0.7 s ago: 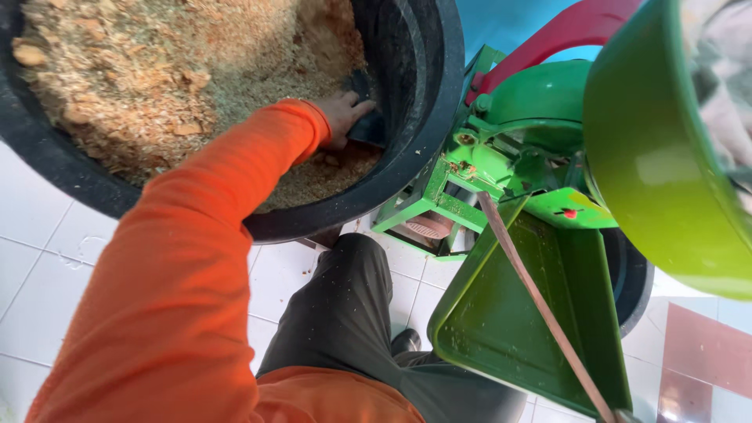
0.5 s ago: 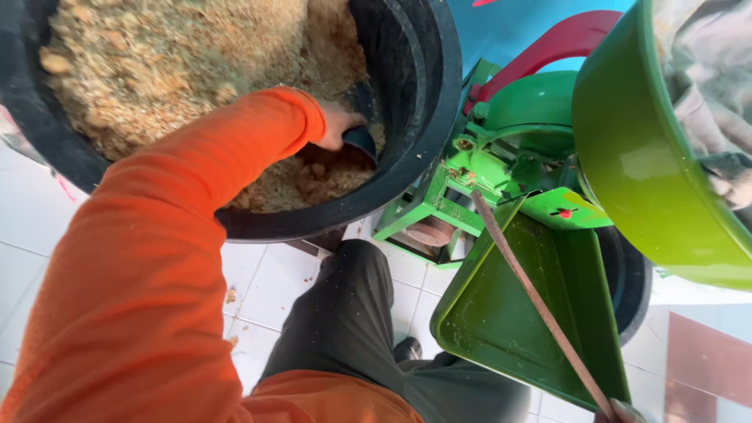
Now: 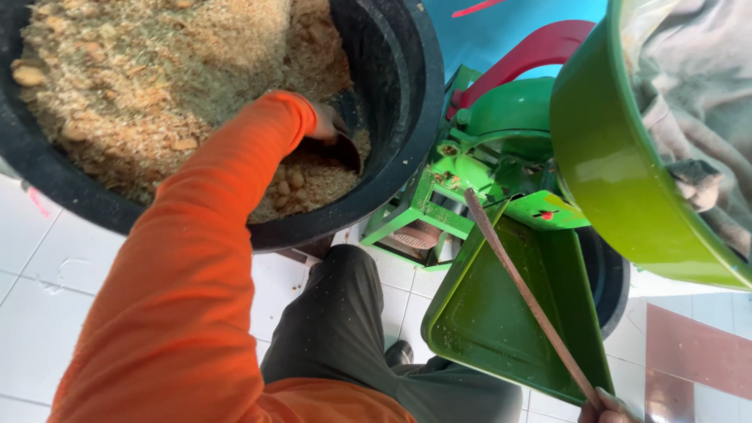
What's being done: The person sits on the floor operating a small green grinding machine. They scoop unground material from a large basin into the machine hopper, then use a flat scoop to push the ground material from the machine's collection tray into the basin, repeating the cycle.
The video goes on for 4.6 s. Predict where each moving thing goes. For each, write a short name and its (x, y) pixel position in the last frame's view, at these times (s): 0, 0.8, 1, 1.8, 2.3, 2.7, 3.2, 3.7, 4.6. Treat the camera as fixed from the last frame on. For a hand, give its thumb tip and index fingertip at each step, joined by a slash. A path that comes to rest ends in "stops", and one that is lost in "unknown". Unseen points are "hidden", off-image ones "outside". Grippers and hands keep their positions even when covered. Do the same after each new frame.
black bowl with red interior: (334, 146) (333, 84) (321, 72) (486, 213) (518, 240) (542, 247) (553, 273) (487, 229) (373, 115)
long wooden spatula: (531, 301) (536, 291) (537, 286) (608, 376) (613, 399) (621, 410) outside (626, 407) (588, 326)
left hand: (331, 142)/(341, 128) (312, 60)/(320, 61) (295, 67)/(301, 61) (473, 194)/(492, 197) (531, 235)/(543, 194) (533, 284)/(586, 232) (527, 313)/(625, 295) (458, 272)/(476, 217) (433, 268)/(446, 245)
right hand: (598, 386)/(591, 383) (600, 380)/(590, 375) (614, 391)/(594, 380) outside outside outside outside outside (609, 379)/(634, 391)

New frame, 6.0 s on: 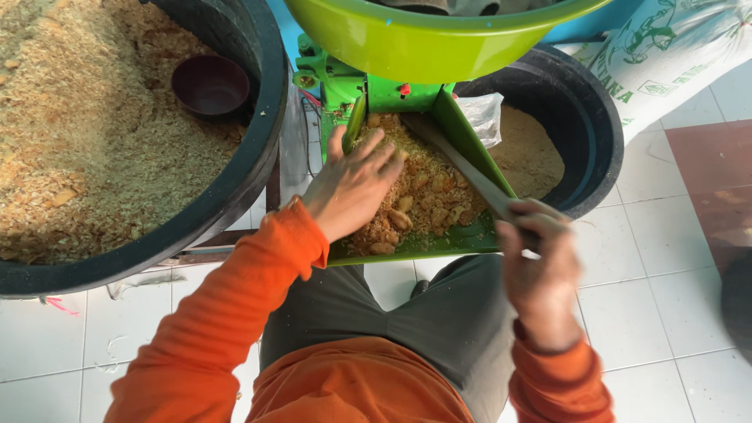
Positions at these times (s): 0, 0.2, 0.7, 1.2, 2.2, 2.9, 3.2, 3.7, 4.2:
long wooden spatula: (476, 179) (486, 197) (449, 183) (455, 187) (525, 203) (483, 198) (462, 188) (450, 192) (430, 188)
left hand: (378, 183)/(395, 164) (370, 184)/(378, 175) (362, 195)/(375, 190) (369, 191)/(379, 177) (382, 184)/(401, 162) (370, 188)/(384, 177) (372, 191)/(375, 189) (371, 203)/(380, 191) (371, 203)/(382, 192)
right hand: (512, 228)/(539, 228) (521, 238)/(555, 243) (494, 231)/(523, 240) (500, 218)/(526, 227) (597, 256)/(626, 273) (517, 232)/(540, 239) (486, 223)/(502, 227) (488, 239)/(512, 247) (456, 230)/(473, 235)

